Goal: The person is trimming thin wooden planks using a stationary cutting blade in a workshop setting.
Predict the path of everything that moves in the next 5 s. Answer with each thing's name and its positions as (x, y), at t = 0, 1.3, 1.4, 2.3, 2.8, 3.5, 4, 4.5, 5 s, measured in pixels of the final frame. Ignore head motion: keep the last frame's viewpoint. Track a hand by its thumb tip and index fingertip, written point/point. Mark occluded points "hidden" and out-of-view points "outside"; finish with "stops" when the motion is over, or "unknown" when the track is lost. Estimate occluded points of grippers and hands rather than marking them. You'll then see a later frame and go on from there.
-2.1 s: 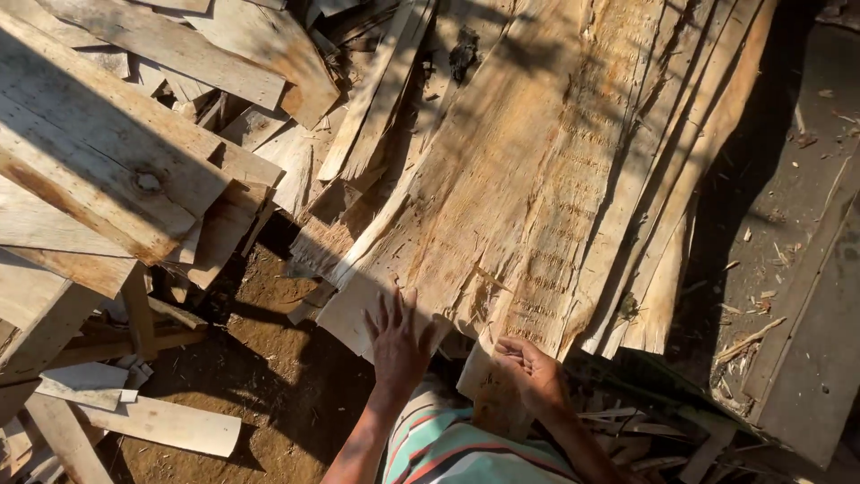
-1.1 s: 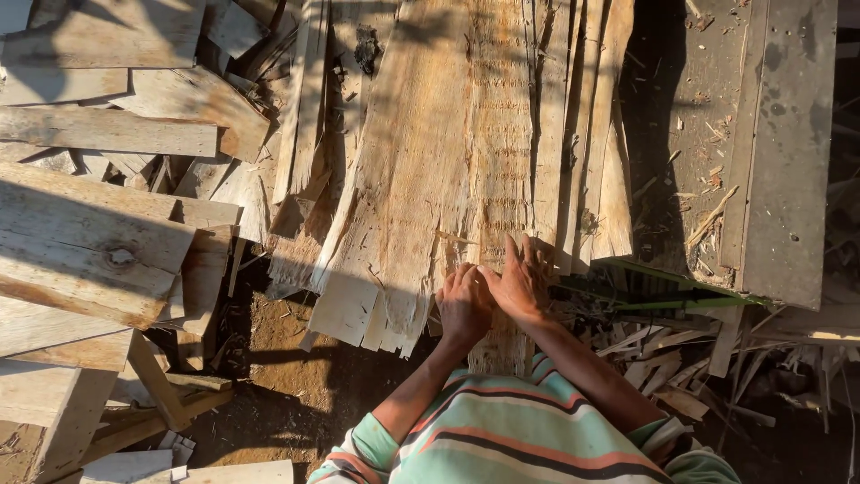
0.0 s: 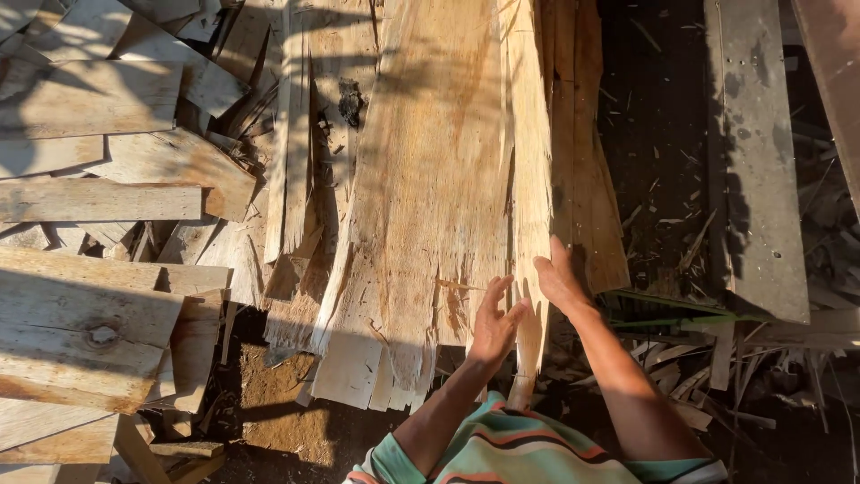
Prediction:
narrow wooden plank: (531, 161) (765, 211) (780, 196) (771, 150) (782, 155) (756, 156) (781, 185) (762, 207) (760, 203)
cutting blade with green lever handle: (836, 74) (836, 74) (836, 74) outside outside outside outside outside outside
left hand: (528, 300)/(509, 278) (761, 383)/(755, 370) (754, 380)/(751, 366) (740, 311)/(714, 294) (748, 301)/(721, 282) (729, 294)/(703, 273) (752, 312)/(738, 305) (750, 327)/(740, 321) (730, 317)/(718, 315)
right hand: (538, 256)/(550, 235) (737, 316)/(722, 304) (762, 317)/(764, 303) outside outside outside outside (757, 305)/(751, 310) (809, 367)/(794, 366)

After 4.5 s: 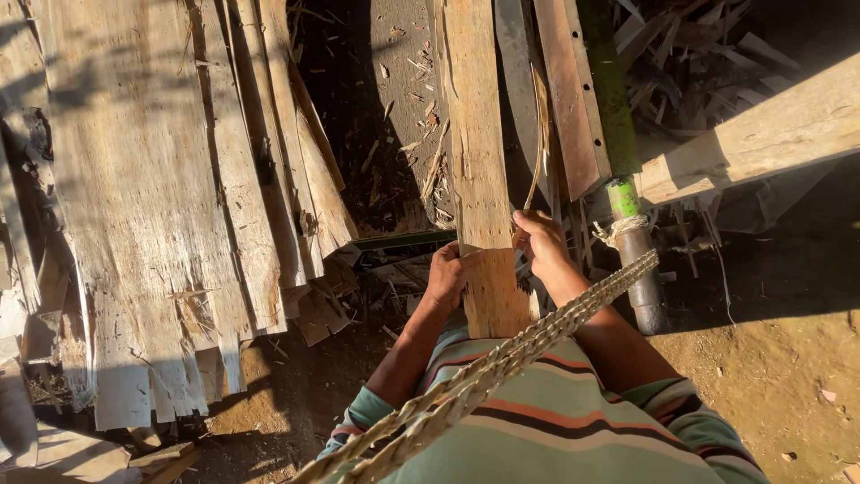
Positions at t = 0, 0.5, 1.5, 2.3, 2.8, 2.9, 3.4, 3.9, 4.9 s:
narrow wooden plank: (477, 114) (473, 111) (479, 114) (438, 45) (465, 64) (465, 59) (471, 53) (484, 45) (497, 66)
cutting blade with green lever handle: (580, 67) (580, 67) (580, 67) (580, 67) (580, 67) (580, 67) outside outside (514, 16)
left hand: (481, 252)/(482, 245) (474, 243)/(473, 241) (486, 226)/(484, 227) (472, 222)/(453, 209) (467, 240)/(437, 215) (476, 244)/(457, 225) (493, 249)/(488, 228) (502, 245)/(487, 221) (519, 240)/(491, 214)
right hand: (511, 217)/(512, 221) (577, 261)/(574, 260) (540, 288)/(545, 286) (466, 289)/(472, 222) (500, 289)/(491, 281) (503, 290)/(492, 287) (652, 257)/(612, 248) (608, 288)/(609, 242) (595, 286)/(607, 258)

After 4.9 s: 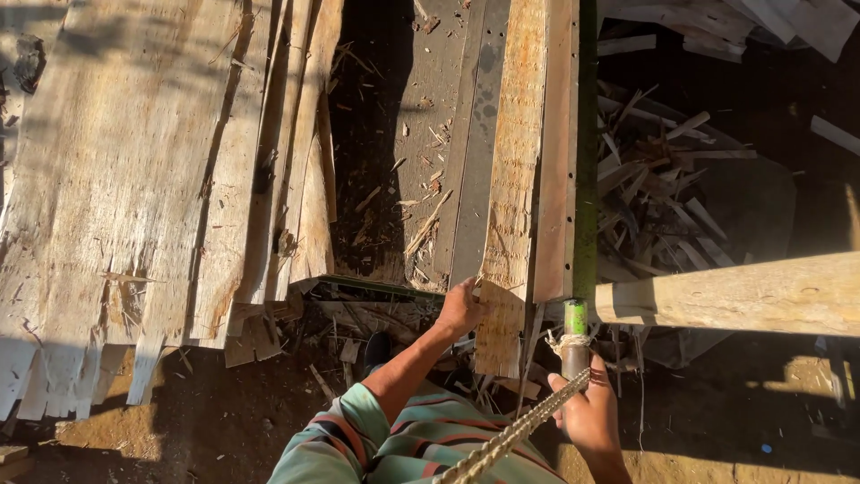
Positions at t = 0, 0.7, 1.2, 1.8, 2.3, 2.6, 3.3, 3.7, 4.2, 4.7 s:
narrow wooden plank: (519, 148) (518, 119) (524, 112) (527, 119) (525, 132) (533, 131) (523, 144) (502, 137) (450, 142) (391, 135)
cutting blade with green lever handle: (568, 134) (584, 126) (586, 126) (582, 141) (590, 148) (589, 143) (568, 158) (591, 158) (591, 148) (567, 142)
left hand: (491, 307)/(471, 273) (480, 254)/(474, 224) (484, 242)/(486, 218) (494, 229)/(492, 206) (487, 235)/(480, 201) (495, 231)/(503, 191) (488, 230)/(495, 192) (468, 238)/(461, 184) (377, 287)/(371, 261) (276, 245)/(274, 230)
right hand: (551, 374)/(567, 350) (557, 359)/(569, 352) (558, 356)/(580, 341) (555, 359)/(572, 346) (563, 367)/(580, 355) (558, 362)/(583, 347) (523, 354)/(542, 346) (553, 360)/(570, 361) (556, 365)/(582, 359) (523, 398)/(526, 388)

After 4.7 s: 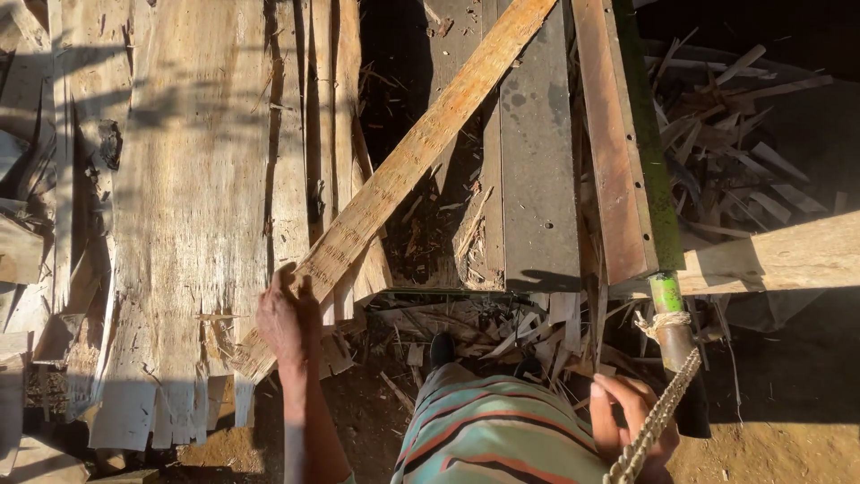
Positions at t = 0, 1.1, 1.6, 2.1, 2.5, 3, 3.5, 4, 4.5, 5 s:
narrow wooden plank: (417, 155) (267, 211) (304, 186) (309, 174) (283, 177) (338, 125) (365, 106) (321, 152) (279, 262) (276, 181)
cutting blade with green lever handle: (622, 128) (622, 128) (591, 151) (581, 156) (579, 149) (599, 123) stops
left hand: (332, 279)/(327, 265) (267, 209)/(276, 219) (303, 186)/(309, 209) (306, 170)/(305, 183) (280, 174)/(284, 186) (362, 140)/(351, 125) (388, 130)/(380, 109) (327, 169)/(323, 139) (296, 264)/(296, 249) (300, 181)/(299, 159)
right hand: (600, 387)/(602, 376) (632, 417)/(628, 401) (609, 373)/(630, 354) (586, 357)/(599, 352) (594, 366)/(614, 348) (616, 358)/(606, 343) (539, 347)/(523, 343) (511, 328)/(507, 317) (515, 341)/(514, 329) (419, 352)/(423, 321)

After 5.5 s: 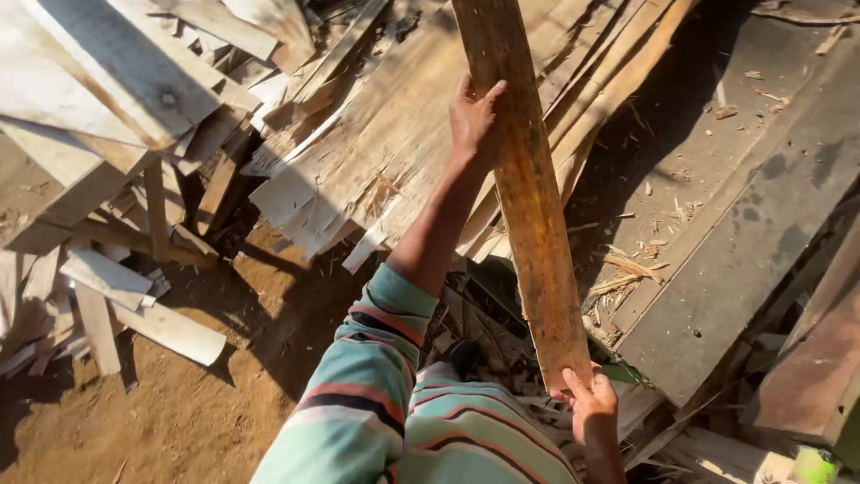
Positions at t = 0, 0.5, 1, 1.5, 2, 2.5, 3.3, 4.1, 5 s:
narrow wooden plank: (517, 134) (280, 136) outside stops
wide wooden veneer sheet: (423, 114) (423, 114) (423, 114) (423, 114) (426, 68) (413, 73) (421, 92) (393, 27) (558, 130)
left hand: (502, 84)/(488, 71) (294, 133)/(279, 121) (293, 165)/(273, 145) (368, 155)/(346, 123) (365, 145)/(347, 127) (353, 138)/(342, 121) (343, 165)/(321, 139) (337, 165)/(335, 131) (470, 248)/(474, 241)
right hand: (570, 371)/(575, 358) (490, 312)/(487, 300) (308, 243)/(308, 231) (398, 206)/(426, 192) (416, 196)/(446, 196) (434, 184)/(460, 191) (444, 195)/(470, 185) (432, 143)/(457, 144) (554, 259)/(580, 243)

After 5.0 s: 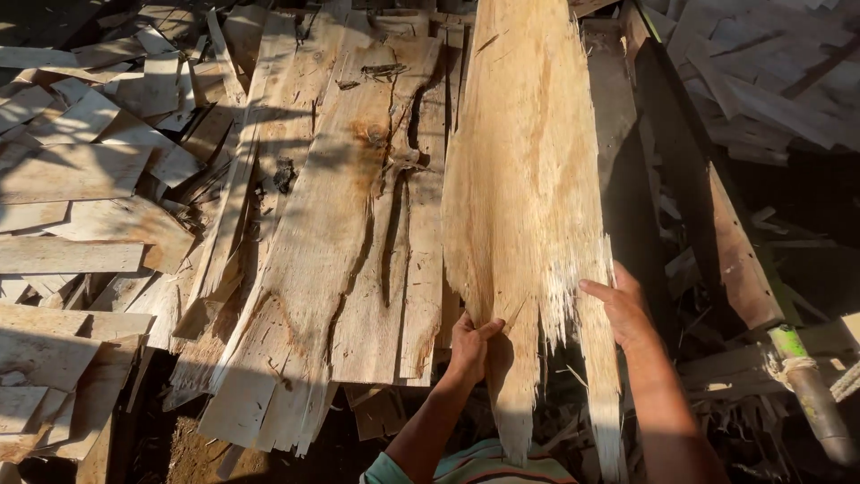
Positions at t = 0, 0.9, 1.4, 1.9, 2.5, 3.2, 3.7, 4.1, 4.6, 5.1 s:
wide wooden veneer sheet: (524, 188) (626, 240) (641, 229) (632, 193) (641, 200) (628, 184) (642, 210) (631, 200) (628, 203) (625, 194)
cutting blade with green lever handle: (699, 188) (722, 192) (763, 184) (765, 166) (744, 173) (743, 170) (747, 188) (749, 185) (761, 179) (725, 190)
left hand: (498, 322)/(494, 314) (562, 343)/(575, 340) (576, 336)/(591, 334) (594, 290)/(591, 271) (592, 319)/(581, 298) (586, 302)/(580, 285) (599, 339)/(590, 318) (593, 316)/(585, 298) (584, 320)/(572, 299) (591, 310)/(575, 292)
right hand: (581, 284)/(585, 259) (789, 371)/(751, 358) (798, 402)/(783, 374) (844, 389)/(827, 350) (851, 399)/(828, 367) (812, 390)/(799, 342) (825, 401)/(812, 368) (815, 392)/(807, 355) (827, 396)/(816, 355) (767, 409)/(766, 364)

